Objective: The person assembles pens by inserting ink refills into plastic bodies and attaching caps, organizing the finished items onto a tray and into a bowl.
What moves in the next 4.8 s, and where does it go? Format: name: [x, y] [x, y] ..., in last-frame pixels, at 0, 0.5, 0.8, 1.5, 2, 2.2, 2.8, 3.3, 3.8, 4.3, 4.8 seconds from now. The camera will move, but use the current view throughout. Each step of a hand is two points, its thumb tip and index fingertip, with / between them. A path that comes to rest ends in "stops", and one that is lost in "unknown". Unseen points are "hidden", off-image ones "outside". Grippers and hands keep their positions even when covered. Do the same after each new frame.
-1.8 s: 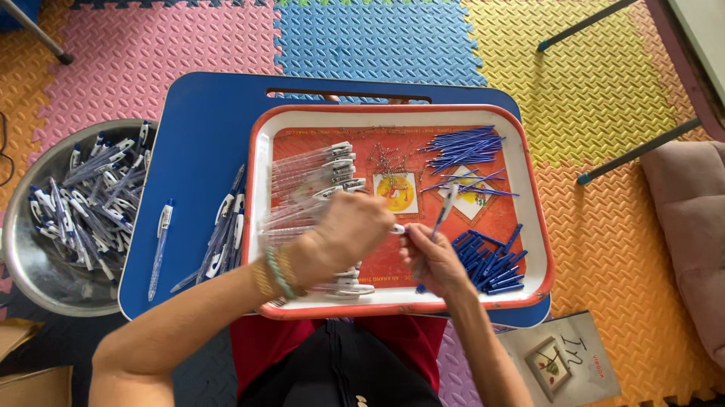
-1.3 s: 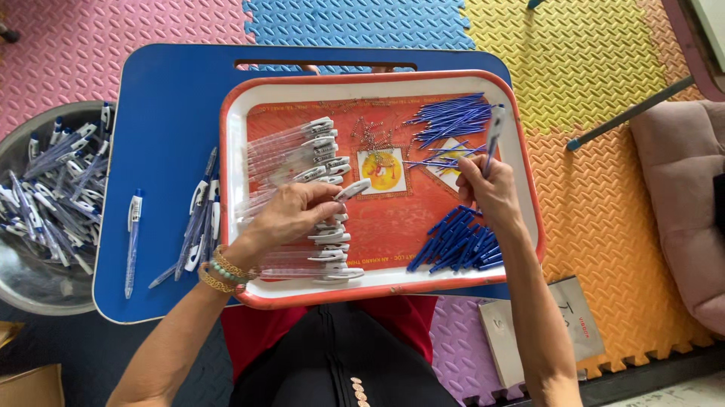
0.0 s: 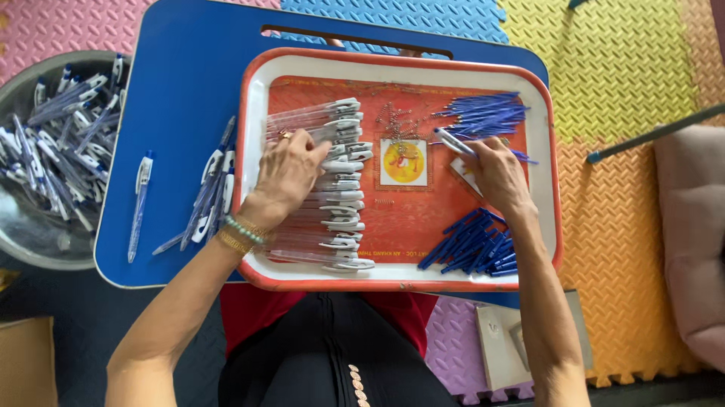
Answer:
clear pen with white clip and blue button: [462, 148] [380, 209] [446, 150] [421, 196] [415, 204] [415, 213] [417, 157] [454, 120] [508, 193] [456, 162] [546, 129]
clear pen with white clip: hidden [199, 211] [200, 196] [306, 209] [328, 219] [332, 219] [341, 238] [347, 263] [354, 277] [362, 271] [346, 239]
thin blue ink refill: hidden hidden hidden hidden hidden hidden hidden [385, 206] [408, 219] [414, 210] [494, 152]
left hand: [319, 171]/[323, 156] [216, 185]/[208, 170] [210, 182]/[203, 178] [308, 204]/[322, 182] [333, 218]/[345, 192] [337, 220]/[346, 193] [345, 238]/[362, 213] [354, 261]/[373, 214] [363, 274]/[390, 232] [370, 266]/[394, 224] [354, 234]/[371, 202]
right hand: [463, 155]/[461, 144] [379, 220]/[383, 210] [445, 164]/[456, 163] [361, 201]/[374, 193] [351, 203]/[363, 198] [346, 206]/[359, 202] [382, 182]/[363, 175] [438, 143]/[429, 154] [491, 205]/[489, 219] [434, 181]/[432, 192] [523, 132]/[531, 133]

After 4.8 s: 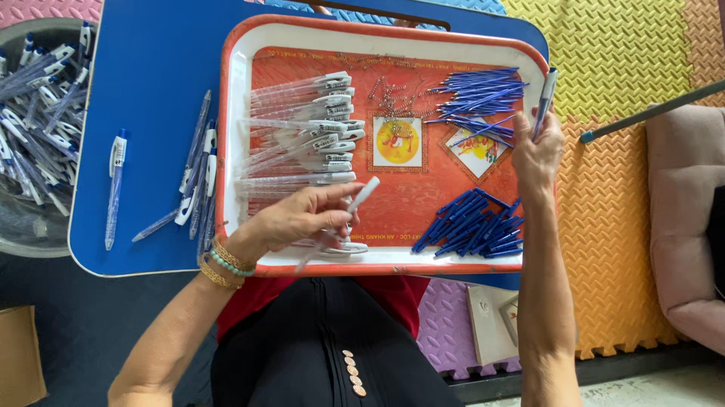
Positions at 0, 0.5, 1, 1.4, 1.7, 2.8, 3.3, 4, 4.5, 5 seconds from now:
clear pen with white clip and blue button: [544, 106] [467, 124] [453, 123] [447, 125] [464, 114] [427, 196] [426, 213] [438, 141] [524, 97] [519, 172]
clear pen with white clip: [339, 224] [296, 173] [283, 174] stops
clear pen with white clip: [114, 190] [114, 190] [114, 190] [118, 184] [125, 177] [336, 221] [341, 222] [350, 233] [345, 247] [344, 251]
blue pen plunger: hidden hidden hidden hidden hidden hidden hidden [382, 176] [454, 143] hidden
left hand: [348, 219]/[364, 185] [288, 182]/[303, 170] [228, 167]/[232, 140] [136, 179]/[114, 152] [136, 172]/[121, 151] [338, 213]/[354, 188] [348, 219]/[357, 189] [354, 230]/[372, 203] [354, 244]/[371, 212] [351, 246]/[370, 217]
right hand: [520, 110]/[528, 111] [468, 138]/[474, 132] [447, 136]/[458, 124] [445, 138]/[459, 131] [464, 125]/[475, 127] [366, 195]/[380, 191] [366, 203]/[380, 208] [389, 171]/[378, 167] [486, 110]/[467, 132] [489, 182]/[501, 192]

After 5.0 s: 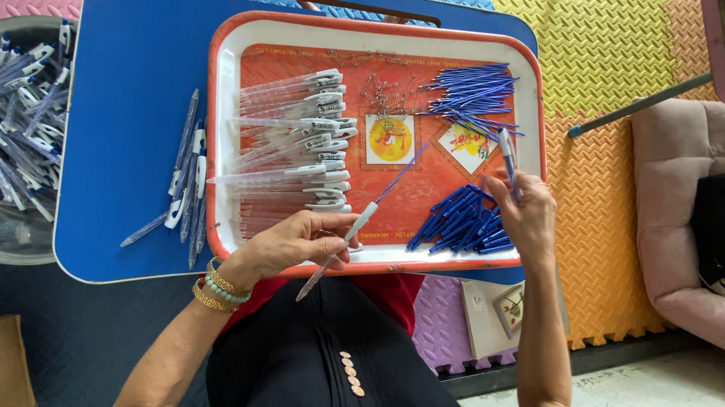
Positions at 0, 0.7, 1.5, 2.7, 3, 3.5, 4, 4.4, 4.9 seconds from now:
clear pen with white clip and blue button: [510, 167] [526, 79] [470, 181] [402, 162] [392, 143] [439, 179] [430, 209] [430, 214] [418, 242]
clear pen with white clip: [338, 251] [357, 196] [291, 169] [258, 171] stops
thin blue ink refill: [402, 173] [464, 123] hidden hidden hidden hidden hidden hidden hidden
clear pen with white clip: hidden hidden hidden [179, 157] [324, 226] [339, 214] [342, 221] stops
left hand: [345, 246]/[362, 215] [368, 182]/[381, 178] [300, 184]/[313, 175] [220, 160]/[204, 149] [325, 229]/[329, 217] [343, 223]/[354, 202] [354, 232]/[362, 194] [358, 230]/[364, 195] [350, 226]/[353, 197]
right hand: [480, 178]/[493, 188] [496, 87]/[482, 103] [467, 196]/[473, 185] [379, 192]/[370, 179] [371, 175]/[363, 162] [455, 172]/[416, 182] [370, 205]/[378, 201] [368, 210]/[378, 205] [358, 214]/[363, 227]

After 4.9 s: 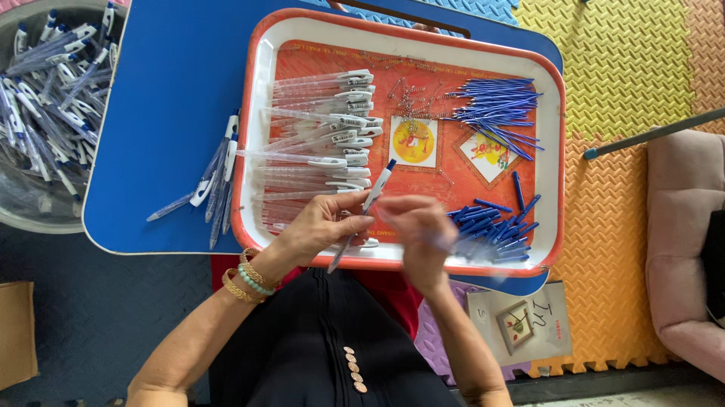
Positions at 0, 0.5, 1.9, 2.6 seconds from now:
clear pen with white clip and blue button: [442, 240] [443, 140] [505, 133] [551, 134]
clear pen with white clip: [362, 216] [367, 231] [321, 120] [354, 123]
thin blue ink refill: hidden hidden [437, 143] [496, 141]
left hand: [373, 221]/[377, 194] [376, 237]/[388, 208] [318, 121]/[334, 122] [357, 126]/[366, 129]
right hand: [386, 208]/[389, 221] [421, 164]/[412, 185] [473, 147]/[464, 145] [531, 141]/[526, 137]

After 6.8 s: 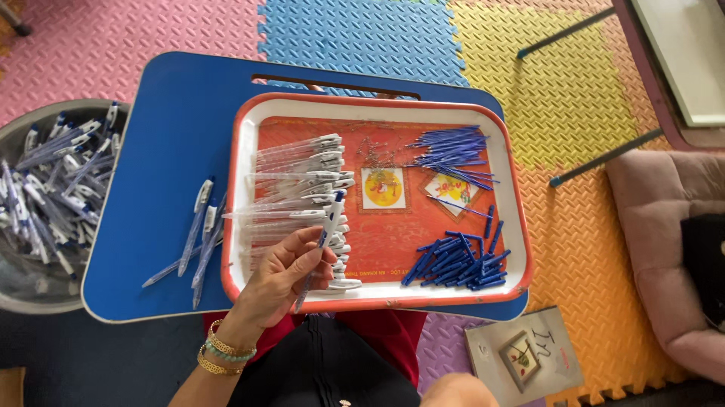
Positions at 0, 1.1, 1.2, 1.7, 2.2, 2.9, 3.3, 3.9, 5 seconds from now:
clear pen with white clip and blue button: hidden [417, 249] [416, 250] [433, 272] [411, 175] [492, 164] [426, 161] [507, 192] [529, 240]
clear pen with white clip: [319, 251] [337, 258] [337, 260] [337, 263] [351, 280] [347, 280] [341, 267] [327, 206] hidden
blue pen plunger: hidden hidden hidden hidden [385, 224] [464, 194] stops
thin blue ink refill: hidden hidden hidden hidden hidden [396, 212] [394, 207] [453, 207] hidden
clear pen with white clip: [195, 226] [195, 226] [195, 226] [195, 226] [195, 226] [195, 226] [195, 226] [195, 226] [191, 193]
left hand: [316, 253]/[326, 232] [339, 261]/[347, 231] [341, 262]/[348, 233] [340, 264]/[346, 238] [353, 284]/[367, 251] [358, 274]/[371, 250] [355, 259]/[368, 239] [335, 208]/[338, 209] [197, 195]/[206, 185]

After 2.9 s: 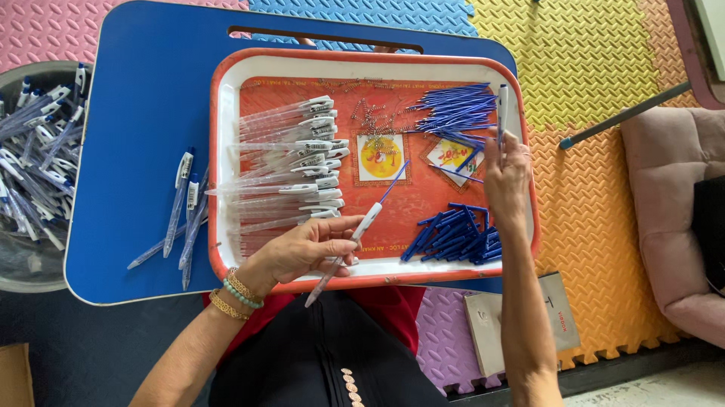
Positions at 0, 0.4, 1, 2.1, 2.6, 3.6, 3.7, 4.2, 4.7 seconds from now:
clear pen with white clip and blue button: [502, 124] [429, 123] [518, 157] [539, 210] [440, 206] [396, 281] [427, 265] [444, 142] [520, 119]
clear pen with white clip: [343, 254] [337, 241] [319, 175] hidden hidden hidden hidden hidden hidden
thin blue ink refill: [394, 181] [393, 175] [456, 174] hidden hidden hidden hidden hidden hidden
clear pen with white clip: [178, 201] [178, 201] [178, 201] [168, 165] [346, 218] [356, 213] [355, 218] [360, 238] [349, 206]
blue pen plunger: hidden hidden hidden hidden hidden hidden hidden [401, 188] [467, 162]
left hand: [354, 248]/[368, 222] [351, 233]/[365, 210] [329, 177]/[332, 179] [173, 167]/[184, 155] [342, 209]/[358, 193] [354, 214]/[363, 195] [352, 214]/[364, 196] [361, 228]/[377, 215] [363, 205]/[375, 193]
right hand: [488, 136]/[487, 137] [414, 146]/[409, 156] [490, 173]/[484, 192] [527, 208]/[495, 211] [378, 204]/[386, 200] [357, 224]/[356, 231] [368, 218]/[366, 228] [414, 169]/[400, 186] [493, 138]/[486, 147]

